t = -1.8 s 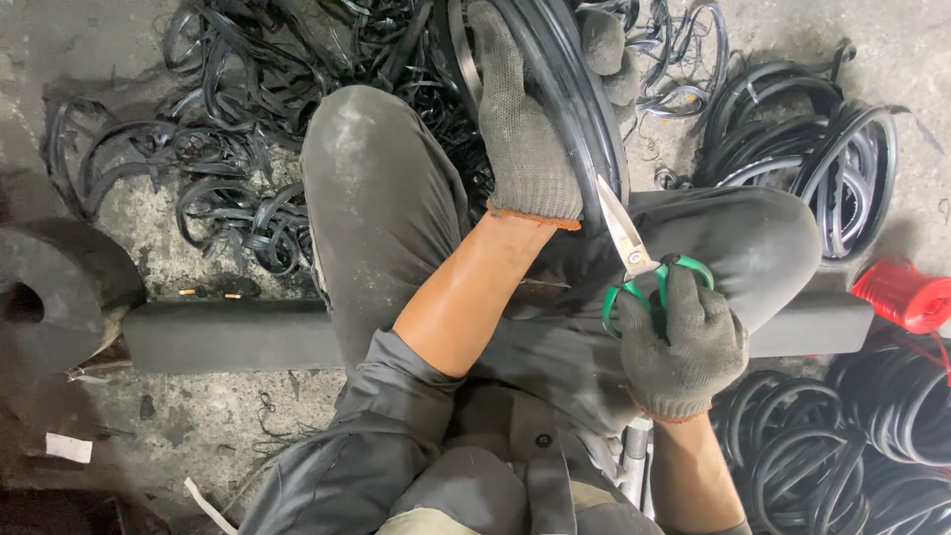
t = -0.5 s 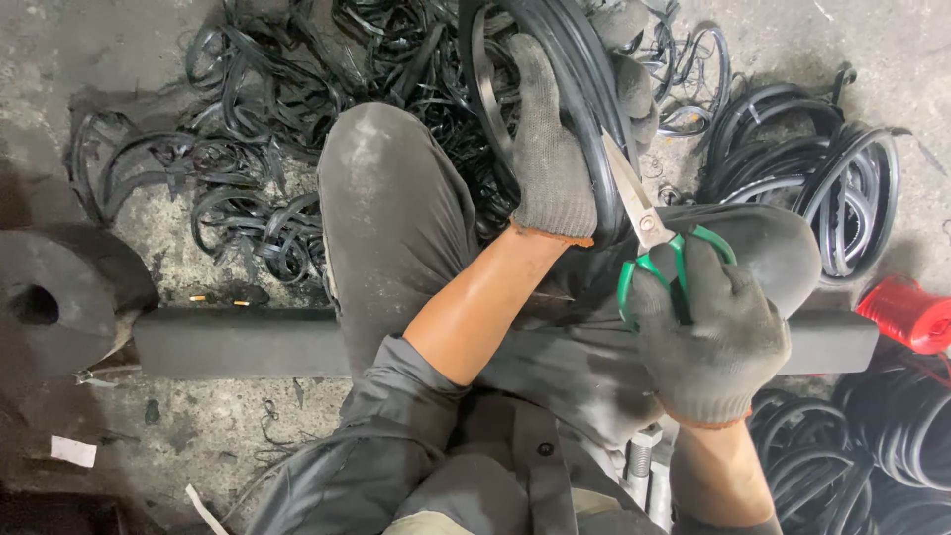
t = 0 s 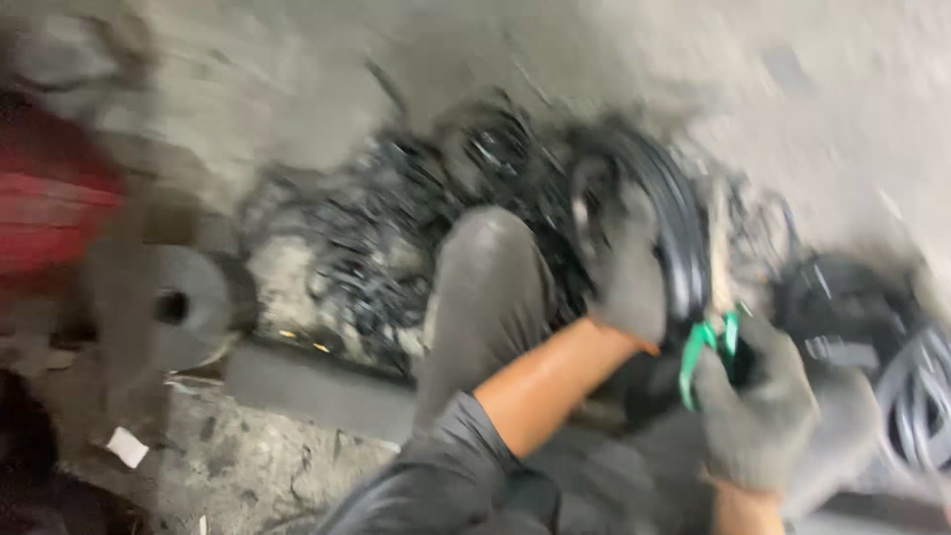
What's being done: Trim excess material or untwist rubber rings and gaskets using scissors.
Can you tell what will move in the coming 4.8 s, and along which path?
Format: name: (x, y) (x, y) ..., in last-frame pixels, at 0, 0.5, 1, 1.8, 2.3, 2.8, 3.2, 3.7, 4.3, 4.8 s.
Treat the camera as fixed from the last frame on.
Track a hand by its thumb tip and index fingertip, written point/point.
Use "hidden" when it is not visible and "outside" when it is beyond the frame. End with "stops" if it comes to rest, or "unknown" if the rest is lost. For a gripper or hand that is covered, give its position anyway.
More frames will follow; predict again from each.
green-handled scissors: (721, 294) hidden hidden (753, 311) (711, 349) (702, 343) (704, 333) (705, 321) (718, 309) (758, 273)
black rubber ring: (642, 223) (645, 246) (661, 237) (674, 223) (626, 184) (630, 203) (637, 203) (635, 206) (646, 220) (666, 243)
left hand: (636, 214)/(648, 193) (645, 187)/(705, 194) (708, 213)/(719, 213) (678, 196)/(700, 189) (629, 194)/(640, 186) (642, 203)/(656, 184) (649, 210)/(661, 186) (655, 215)/(667, 198) (673, 233)/(682, 226) (702, 286)/(712, 263)

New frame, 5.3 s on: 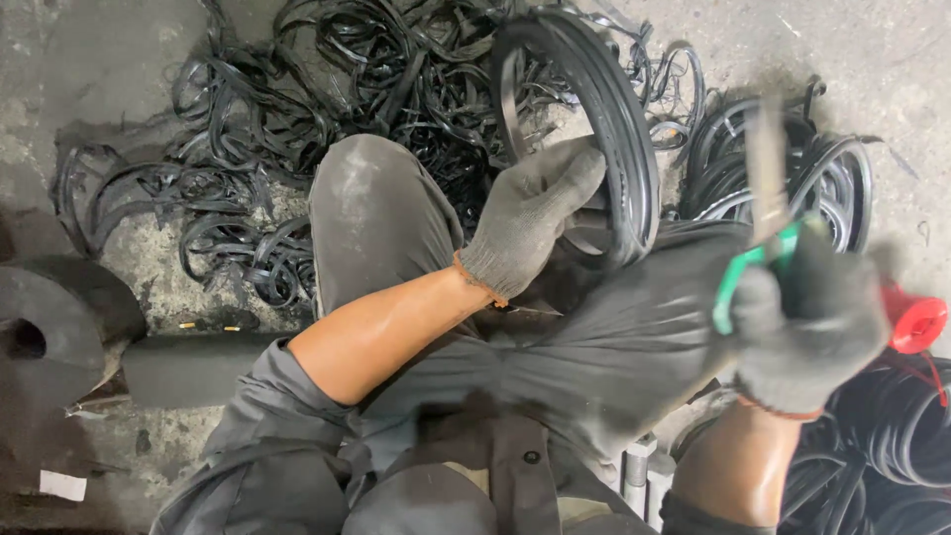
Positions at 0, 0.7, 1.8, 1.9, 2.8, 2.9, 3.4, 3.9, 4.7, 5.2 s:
green-handled scissors: (768, 215) (645, 276) (663, 283) (653, 277) (642, 253) (639, 252) (645, 252) (657, 249) (653, 237) (648, 234)
black rubber ring: (576, 137) (563, 130) (562, 125) (561, 121) (559, 126) (560, 127) (557, 129) (555, 131) (550, 117) (551, 119)
left hand: (592, 162)/(617, 140) (576, 143)/(589, 110) (578, 141)/(586, 99) (578, 140)/(586, 101) (578, 141)/(589, 106) (577, 142)/(589, 101) (574, 142)/(585, 106) (575, 144)/(586, 106) (566, 136)/(582, 117) (571, 137)/(582, 110)
right hand: (748, 264)/(765, 261) (630, 310)/(682, 283) (645, 311)/(691, 285) (638, 310)/(687, 282) (626, 292)/(683, 258) (621, 292)/(678, 257) (629, 293)/(680, 254) (642, 292)/(694, 262) (640, 283)/(693, 250) (637, 282)/(690, 249)

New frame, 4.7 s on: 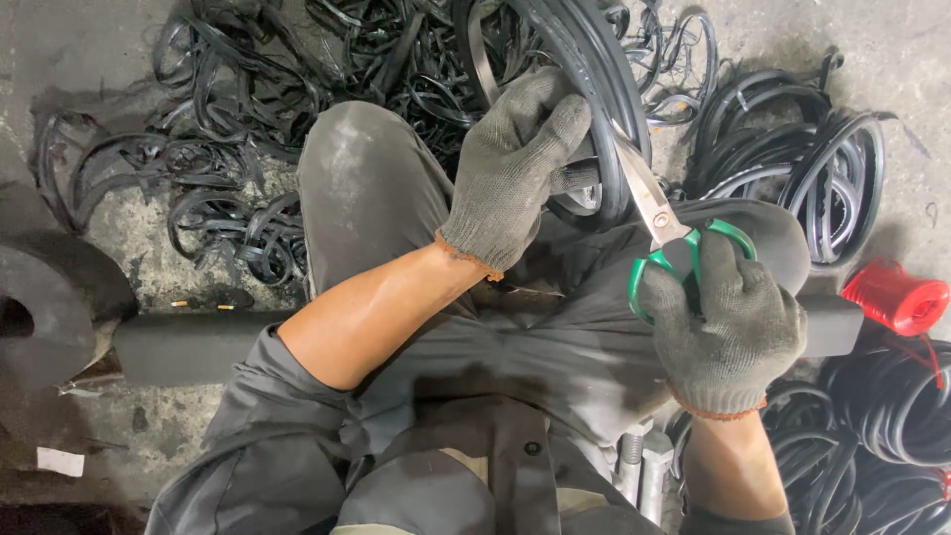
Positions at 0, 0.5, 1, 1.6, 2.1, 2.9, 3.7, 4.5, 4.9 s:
green-handled scissors: (661, 220) (657, 217) (660, 206) (666, 211) (675, 198) (669, 219) (594, 239) (589, 229) (580, 225)
black rubber ring: (556, 89) (557, 91) (553, 90) (544, 84) (559, 95) (555, 104) (469, 91) (461, 99) (470, 104)
left hand: (574, 110)/(590, 89) (578, 111)/(591, 81) (573, 106)/(587, 80) (580, 107)/(591, 75) (579, 108)/(598, 85) (560, 80)/(581, 66) (405, 38)/(509, 35) (410, 49)/(503, 41) (428, 57)/(501, 49)
right hand: (646, 269)/(703, 235) (644, 268)/(702, 234) (641, 258)/(699, 221) (654, 260)/(706, 226) (653, 252)/(721, 216) (697, 249)/(668, 242) (586, 278)/(625, 240) (576, 274)/(623, 229) (567, 270)/(616, 221)

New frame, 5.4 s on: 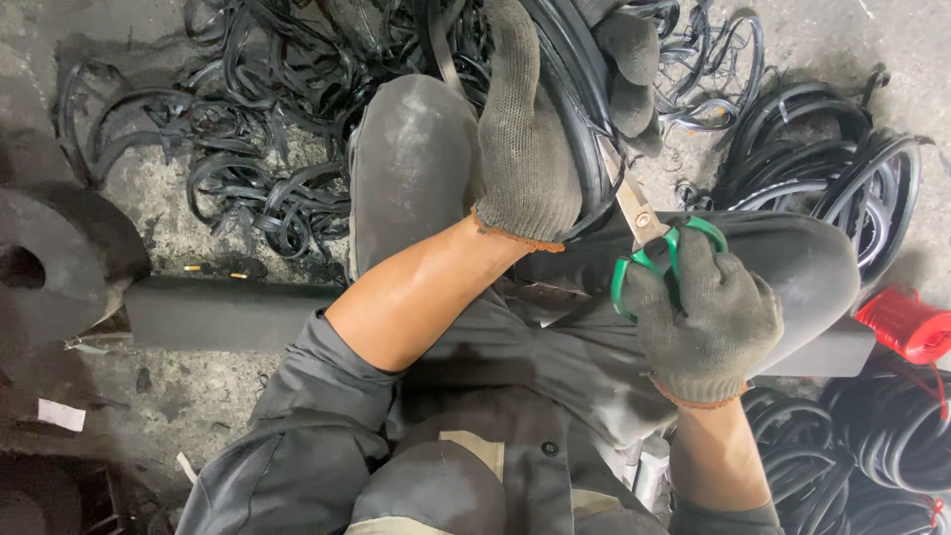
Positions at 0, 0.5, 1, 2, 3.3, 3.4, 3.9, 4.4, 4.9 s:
green-handled scissors: (643, 220) (644, 238) (646, 219) (742, 172) (620, 266) (621, 267) (620, 251) (627, 242) (631, 228)
black rubber ring: (535, 82) (541, 79) (543, 77) (600, 116) (554, 92) (553, 92) (537, 86) stops
left hand: (507, 19)/(598, 19) (500, 20)/(580, 1) (535, 60)/(552, 13) (599, 95)/(672, 102) (463, 21)/(595, 16) (464, 26)/(592, 25) (507, 90)/(554, 61) (536, 86)/(523, 36) (544, 60)/(598, 51)
right hand: (626, 270)/(679, 229) (628, 278)/(684, 236) (628, 265)/(688, 225) (739, 216)/(756, 189) (601, 306)/(655, 267) (599, 303)/(656, 268) (604, 286)/(662, 258) (615, 285)/(625, 278) (613, 273)/(680, 241)

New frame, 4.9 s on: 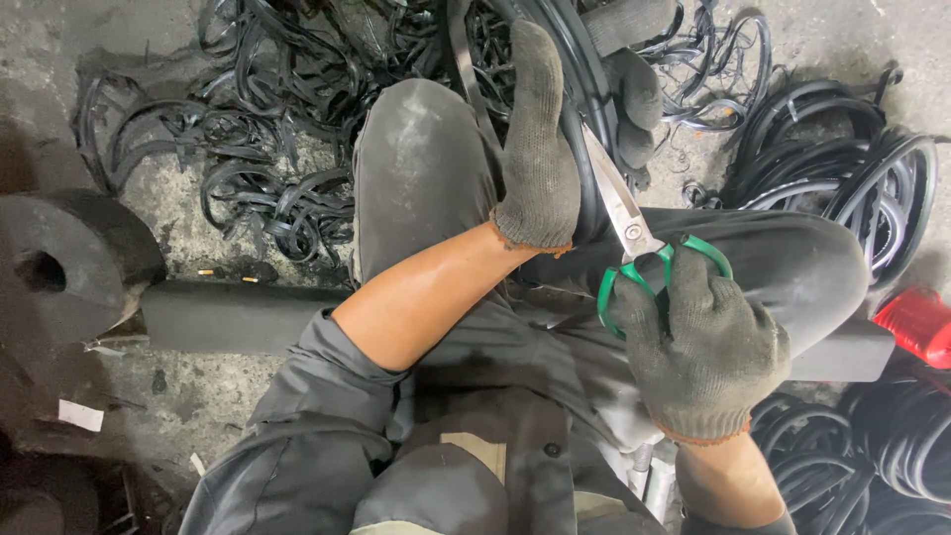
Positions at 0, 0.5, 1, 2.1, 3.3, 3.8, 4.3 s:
green-handled scissors: (633, 233) (665, 203) (772, 180) (652, 271) (626, 238) (685, 226) (771, 243)
black rubber ring: (541, 92) (553, 96) (577, 102) (553, 119) (548, 108) (560, 113) (559, 110)
left hand: (543, 69)/(597, 59) (567, 77)/(623, 75) (587, 53)/(692, 60) (485, 20)/(599, 37) (537, 74)/(548, 49) (516, 45)/(585, 52) (517, 44)/(607, 67)
right hand: (615, 279)/(682, 247) (661, 257)/(714, 219) (780, 224)/(771, 209) (620, 294)/(649, 274) (604, 283)/(661, 244) (685, 272)/(695, 246) (781, 298)/(786, 264)

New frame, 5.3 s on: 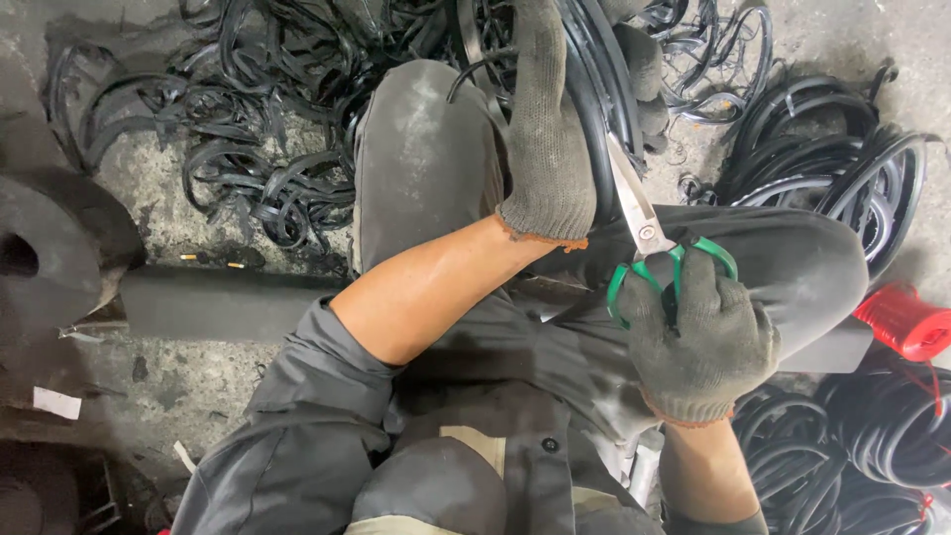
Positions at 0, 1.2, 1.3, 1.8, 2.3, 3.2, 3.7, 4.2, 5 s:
green-handled scissors: (648, 233) (651, 226) (647, 223) (648, 207) (686, 205) (633, 261) (621, 239) (635, 236) (636, 239)
black rubber ring: (562, 86) (560, 85) (566, 84) (554, 77) (578, 78) (568, 73) (546, 80) stops
left hand: (549, 60)/(575, 28) (569, 41)/(650, 67) (569, 39)/(649, 67) (563, 37)/(631, 34) (570, 35)/(637, 33) outside/(605, 43) outside/(560, 10) outside/(555, 23) outside/(562, 1)
right hand: (624, 281)/(658, 264) (634, 270)/(695, 236) (630, 269)/(690, 238) (632, 261)/(695, 223) (682, 256)/(704, 234) (630, 299)/(653, 269) (600, 280)/(651, 247) (617, 276)/(663, 241) (622, 286)/(679, 245)

